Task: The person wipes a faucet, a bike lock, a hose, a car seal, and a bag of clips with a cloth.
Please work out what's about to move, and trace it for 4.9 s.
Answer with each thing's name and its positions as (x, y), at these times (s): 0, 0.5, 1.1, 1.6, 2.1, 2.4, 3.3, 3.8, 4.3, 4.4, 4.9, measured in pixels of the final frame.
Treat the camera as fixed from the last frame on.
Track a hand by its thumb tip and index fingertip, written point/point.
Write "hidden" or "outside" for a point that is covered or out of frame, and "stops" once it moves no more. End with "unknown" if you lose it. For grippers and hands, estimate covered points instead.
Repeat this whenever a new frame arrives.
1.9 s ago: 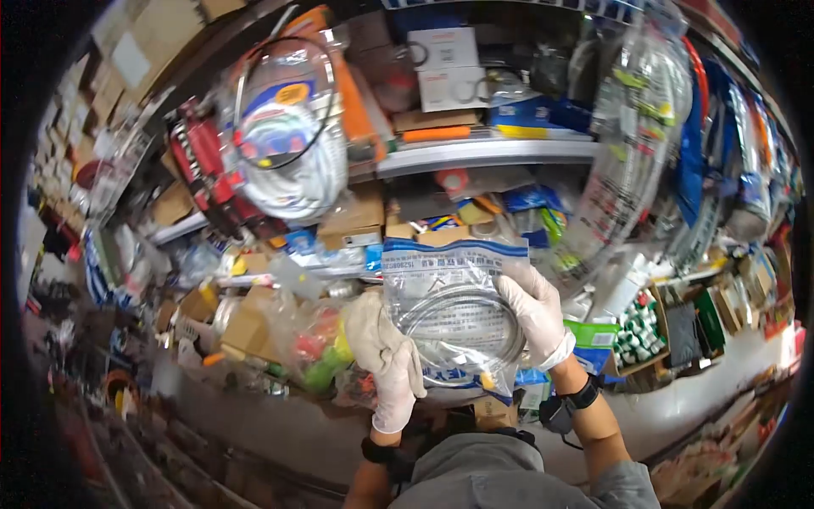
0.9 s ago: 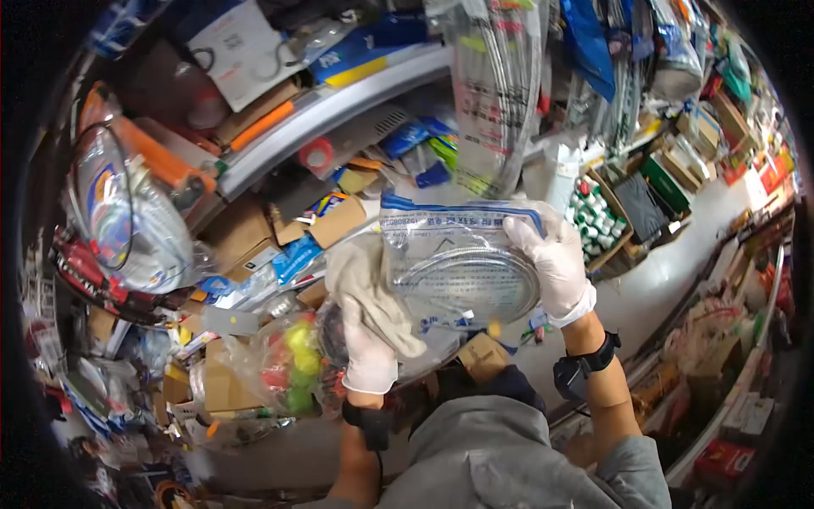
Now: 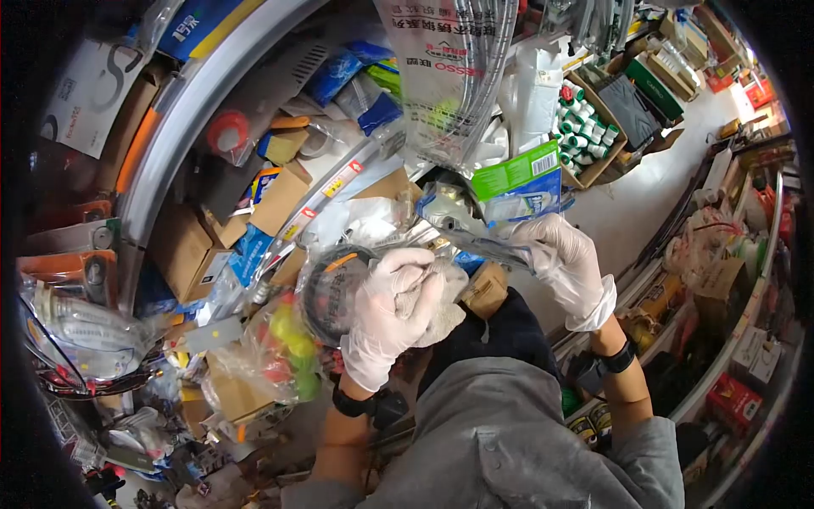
beige cloth: (432, 303) (413, 295) (369, 305) (328, 332) (254, 412) (221, 451) (200, 467) (190, 465) (188, 459) (189, 459) (160, 505)
coiled metal hose in clear and blue bag: (483, 242) (452, 260) (378, 259) (328, 290) (232, 377) (200, 417) (126, 431) (120, 450) (123, 453) (124, 450) (96, 455)
left hand: (440, 292)/(434, 264) (423, 267)/(418, 247) (369, 274)/(362, 268) (325, 301)/(312, 289) (230, 390)/(225, 381) (199, 436)/(189, 427) (155, 453)/(143, 425) (148, 454)/(138, 434) (161, 454)/(147, 443) (163, 454)/(149, 443) (117, 492)/(108, 468)
right hand: (520, 252)/(515, 240) (477, 263)/(465, 240) (406, 259)/(385, 241) (347, 283)/(333, 273) (243, 380)/(196, 327) (209, 411)/(190, 399) (90, 430)/(80, 408) unknown

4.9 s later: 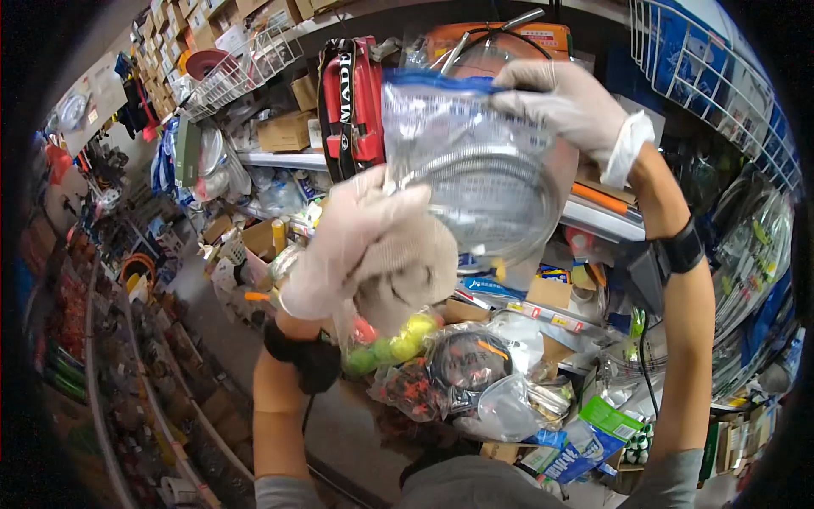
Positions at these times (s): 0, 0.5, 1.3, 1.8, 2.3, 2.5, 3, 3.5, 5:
beige cloth: (407, 265) (413, 126) (438, 140) (445, 140) (470, 118) (470, 120) (460, 143) (447, 180) (420, 418)
coiled metal hose in clear and blue bag: (473, 178) (487, 84) (504, 97) (506, 97) (516, 108) (516, 107) (502, 105) (490, 103) (490, 116)
left hand: (425, 191)/(435, 182) (405, 67)/(427, 55) (435, 74)/(446, 89) (447, 70)/(413, 57) (472, 58)/(481, 38) (471, 60)/(480, 43) (459, 73)/(453, 58) (448, 107)/(427, 72) (401, 419)/(402, 396)
right hand: (495, 107)/(493, 104) (487, 10)/(495, 7) (498, 19)/(494, 13) (506, 29)/(499, 21) (511, 34)/(500, 24) (513, 35)/(500, 25) (518, 42)/(500, 24) (522, 61)/(521, 17) (502, 377)/(516, 334)

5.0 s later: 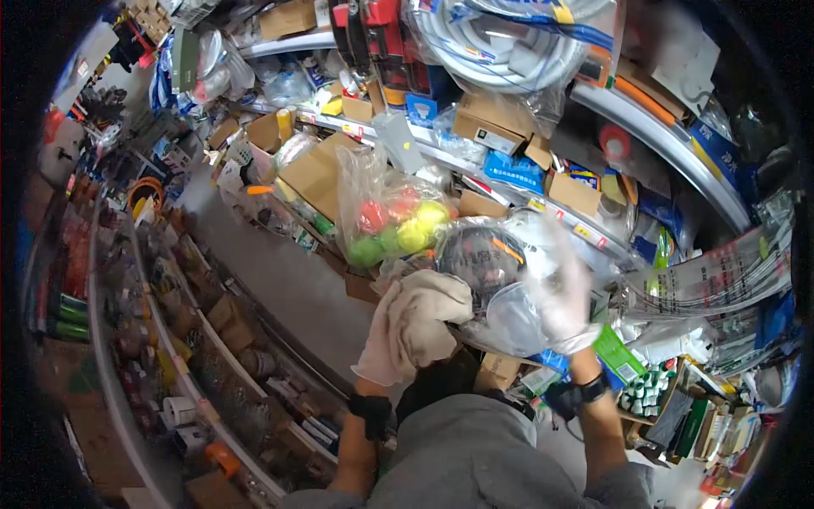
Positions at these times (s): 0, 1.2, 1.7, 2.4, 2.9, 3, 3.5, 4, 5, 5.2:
beige cloth: (424, 316) (500, 331) (490, 330) (486, 333) (504, 321) (503, 314) (654, 285) (581, 327) (528, 313) (507, 309)
chrome faucet in clear bag: (716, 121) (716, 121) (716, 121) (730, 109) (711, 208) (705, 225) (661, 280) (640, 291) (579, 299) (565, 307)
left hand: (402, 315)/(406, 289) (473, 310)/(502, 291) (461, 316)/(480, 296) (457, 322)/(471, 304) (507, 324)/(507, 290) (506, 325)/(503, 288) (639, 322)/(674, 265) (578, 354)/(589, 311) (537, 316)/(541, 300) (517, 306)/(521, 294)
right hand: (524, 274)/(546, 224) (677, 198)/(696, 174) (694, 152)/(708, 138) (740, 109)/(732, 101) (734, 213)/(730, 194) (730, 219)/(720, 199) (646, 288)/(640, 247) (618, 284)/(655, 261) (610, 289)/(595, 284) (595, 306)/(584, 295)

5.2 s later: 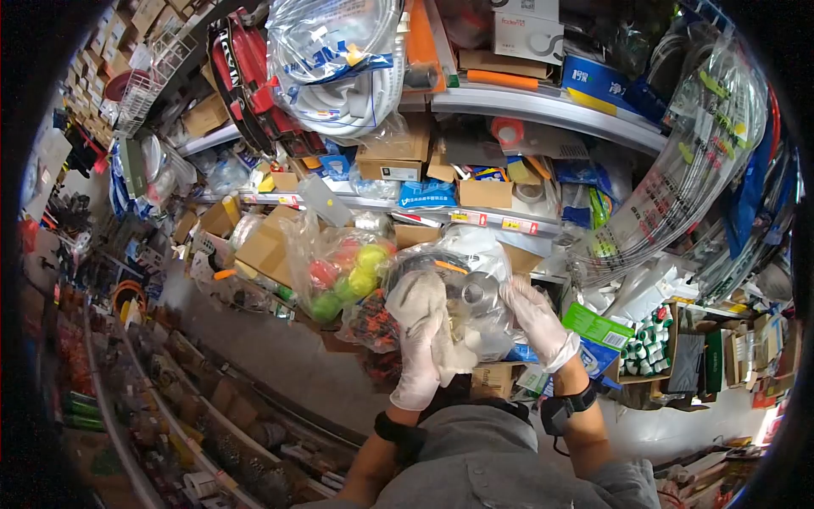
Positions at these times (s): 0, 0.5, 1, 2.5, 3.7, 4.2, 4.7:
beige cloth: (427, 318) (431, 344) (424, 351) (416, 399) (375, 387) (354, 335) (387, 257)
chrome faucet in clear bag: (478, 300) (616, 126) (587, 43) stops
black car seal ring in printed bag: (425, 274) (425, 274) (425, 274) (425, 274) (408, 273) (407, 266) (439, 285)
left hand: (434, 313)/(439, 301) (413, 335)/(428, 322) (411, 358)/(415, 340) (407, 419)/(401, 398) (355, 383)/(370, 376) (356, 340)/(346, 320) (393, 268)/(387, 236)
right hand: (507, 289)/(495, 282) (625, 142)/(620, 120) (583, 60)/(584, 57) (430, 351)/(433, 342) (478, 265)/(470, 264) (462, 258)/(467, 240) (505, 272)/(507, 252)

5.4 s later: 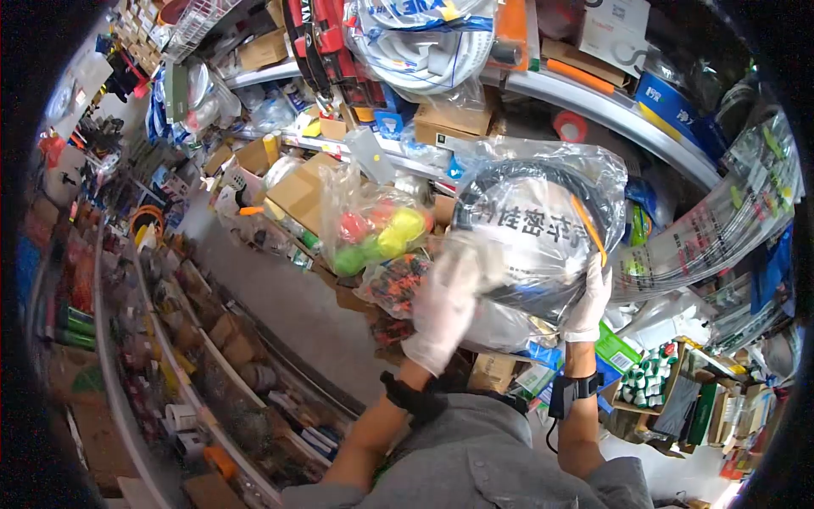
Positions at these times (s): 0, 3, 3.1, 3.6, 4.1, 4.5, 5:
beige cloth: (468, 261) (449, 282) (451, 299) (492, 308) (433, 345) (454, 378) (449, 383)
black car seal ring in printed bag: (537, 232) (530, 274) (528, 273) (513, 249) (522, 256) (525, 322) (511, 281)
left hand: (469, 279)/(479, 256) (433, 296)/(441, 270) (457, 315)/(452, 290) (491, 345)/(504, 324) (435, 335)/(424, 314) (462, 368)/(455, 355) (454, 376)/(450, 365)
right hand: (595, 255)/(590, 244) (589, 289)/(566, 288) (588, 287)/(565, 285) (573, 269)/(555, 260) (583, 272)/(566, 267) (577, 321)/(562, 317) (564, 281)/(549, 281)

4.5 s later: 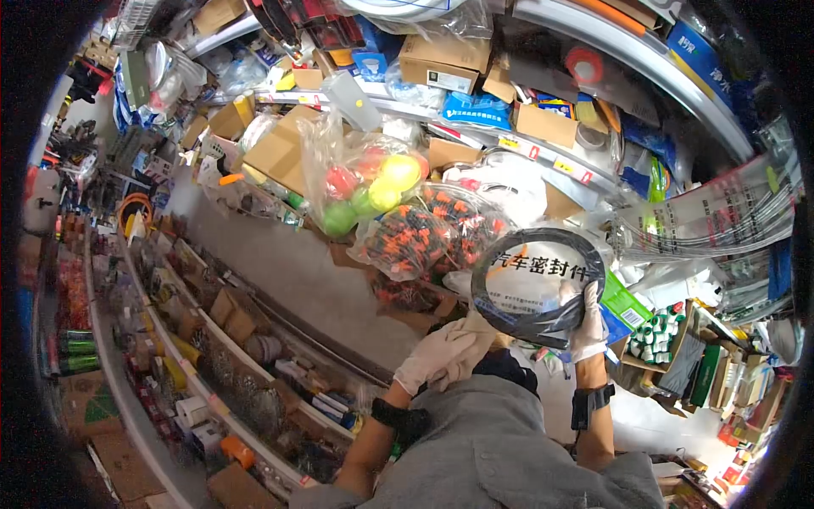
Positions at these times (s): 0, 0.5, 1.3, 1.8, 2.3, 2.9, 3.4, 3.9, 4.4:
beige cloth: (463, 346) (458, 350) (445, 350) (445, 349) (443, 350) (415, 343) (396, 320) (392, 284) (463, 256)
black car seal ring in printed bag: (538, 282) (520, 234) (559, 245) (543, 258) stops
bag of orange and black clips: (420, 235) (420, 235) (420, 235) (420, 235) (420, 235) (390, 234) (377, 234) (402, 216) (419, 184)
left hand: (471, 337)/(462, 319) (463, 343)/(458, 329) (450, 340)/(444, 326) (450, 342)/(442, 328) (445, 346)/(441, 331) (417, 334)/(412, 324) (389, 311)/(388, 301) (379, 279)/(377, 264) (440, 251)/(441, 229)
right hand: (596, 284)/(578, 278) (581, 237)/(563, 235) (580, 283)/(588, 274) (585, 275)/(572, 270) (564, 283)/(572, 274) (408, 282)/(395, 252) (416, 229)/(406, 216) (463, 179)/(460, 165) (535, 146)/(518, 130)

